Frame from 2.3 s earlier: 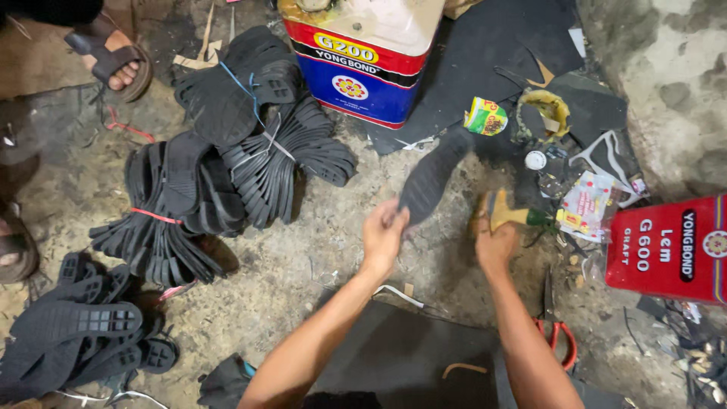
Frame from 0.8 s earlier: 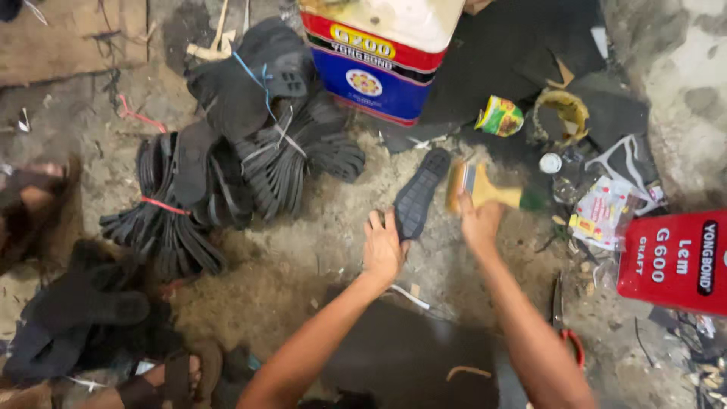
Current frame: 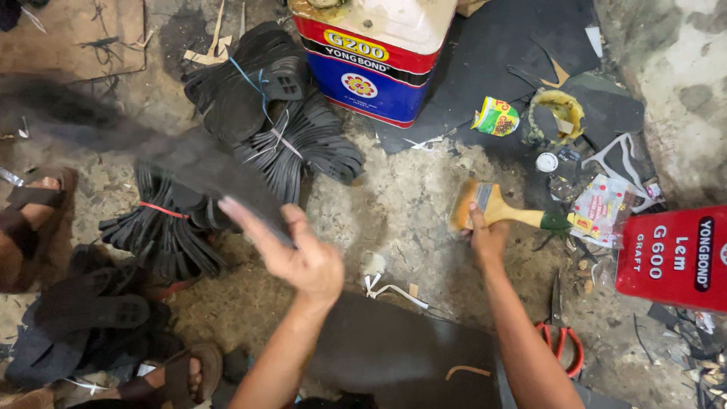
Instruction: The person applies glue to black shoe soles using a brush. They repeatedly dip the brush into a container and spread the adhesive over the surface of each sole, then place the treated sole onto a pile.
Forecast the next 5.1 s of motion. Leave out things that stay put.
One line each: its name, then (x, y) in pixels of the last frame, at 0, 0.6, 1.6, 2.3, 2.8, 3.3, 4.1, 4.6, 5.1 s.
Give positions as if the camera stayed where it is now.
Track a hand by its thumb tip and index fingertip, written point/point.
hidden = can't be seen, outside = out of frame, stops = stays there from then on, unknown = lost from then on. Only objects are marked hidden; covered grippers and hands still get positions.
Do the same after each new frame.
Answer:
wide wooden brush with green tip: (498, 210) (510, 202) (422, 208) (439, 170) (452, 228) (481, 193) (443, 180) (473, 159) (408, 220)
black rubber shoe sole: (170, 159) (363, 175) (393, 230) (397, 227) (397, 220) (408, 202) (409, 214) (412, 211) (413, 209)
left hand: (294, 221)/(237, 208) (359, 235)/(353, 207) (380, 255)/(377, 240) (383, 250)/(379, 235) (387, 242)/(388, 229) (393, 247)/(381, 207) (390, 278)/(390, 249) stops
right hand: (473, 205)/(472, 209) (486, 195)/(486, 194) (417, 218)/(420, 200) (426, 185)/(435, 188) (439, 250)/(415, 217) (460, 196)/(453, 184) (437, 180)/(452, 188) (454, 174)/(464, 174) (407, 223)/(415, 217)

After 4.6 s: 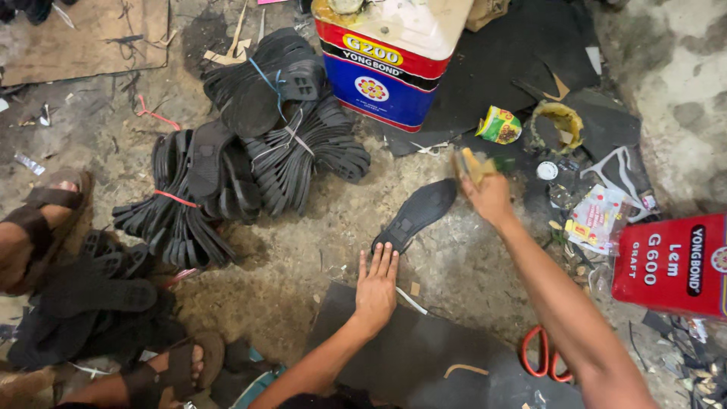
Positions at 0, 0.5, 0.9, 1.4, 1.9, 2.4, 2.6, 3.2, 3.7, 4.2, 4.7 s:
wide wooden brush with green tip: (477, 167) (412, 223) (446, 191) (449, 190) (476, 172) (410, 227) (480, 165) (448, 184) (460, 201) (461, 156) (466, 185)
black rubber shoe sole: (416, 215) (417, 213) (411, 217) (412, 217) (416, 214) (419, 214) (418, 215) (409, 221) (402, 230) (406, 211) (403, 212)
left hand: (389, 281)/(393, 250) (388, 282)/(392, 252) (390, 280)/(393, 252) (390, 279)/(393, 252) (390, 280)/(393, 253) (390, 281)/(393, 254) (389, 280)/(392, 253) (385, 277)/(383, 252) (387, 244)/(384, 230) (383, 253)/(374, 229) (378, 243)/(379, 230)
right hand: (458, 181)/(468, 181) (411, 225)/(418, 221) (432, 205)/(448, 211) (445, 190)/(454, 203) (460, 181)/(466, 180) (414, 229)/(414, 216) (460, 178)/(464, 172) (435, 193)/(439, 192) (437, 202)/(437, 201) (437, 167)/(450, 181) (446, 180)/(450, 182)

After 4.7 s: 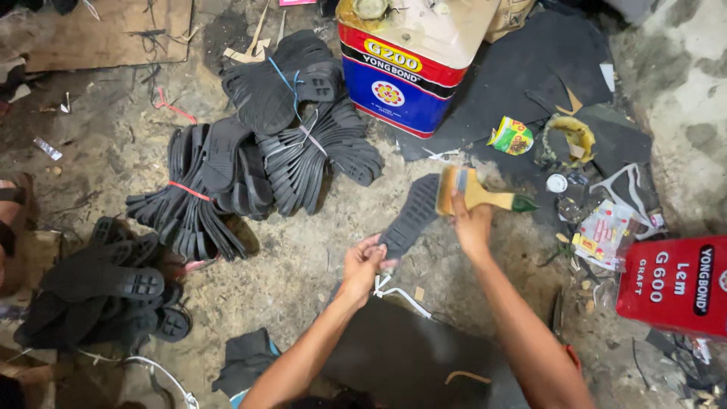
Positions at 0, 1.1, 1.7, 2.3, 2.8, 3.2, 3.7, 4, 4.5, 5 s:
wide wooden brush with green tip: (475, 194) (446, 216) (445, 219) (480, 227) (424, 232) (421, 227) (460, 184) (415, 240) (510, 214) (524, 217)
black rubber shoe sole: (411, 217) (87, 288) stops
black rubber shoe sole: (220, 155) (220, 155) (240, 157) (421, 202) (428, 212) (427, 210) (427, 213) (428, 211) (437, 208) (431, 201)
left hand: (385, 247)/(386, 234) (245, 207)/(232, 188) (254, 175)/(224, 154) (406, 238)/(408, 218) (403, 282)/(401, 255) (401, 283)/(401, 257) (400, 282)/(401, 256) (402, 282)/(402, 257) (444, 204)/(429, 178) (412, 237)/(403, 219)
right hand: (456, 188)/(459, 190) (436, 225)/(451, 233) (434, 226)/(447, 234) (459, 221)/(459, 237) (430, 221)/(438, 213) (431, 213)/(435, 212) (446, 197)/(458, 198) (426, 221)/(432, 216) (487, 203)/(482, 210) (502, 209)/(497, 213)

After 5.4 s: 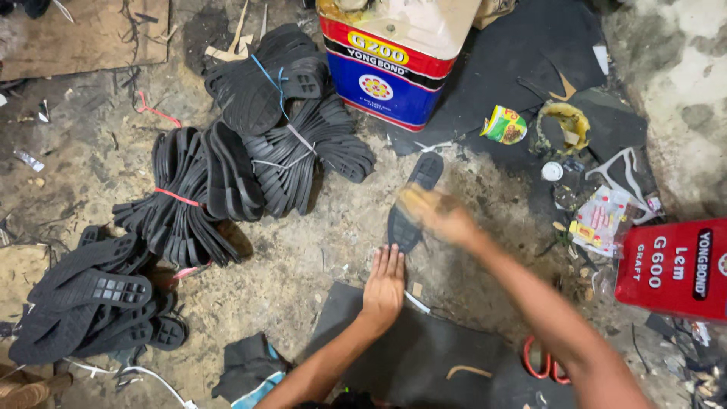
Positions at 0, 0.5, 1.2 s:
wide wooden brush with green tip: (420, 206) (447, 157) (504, 213)
left hand: (399, 279)/(399, 251) (401, 281)/(399, 254) (408, 227)/(398, 213)
right hand: (422, 208)/(427, 202) (431, 175)/(447, 186) (481, 202)/(476, 206)

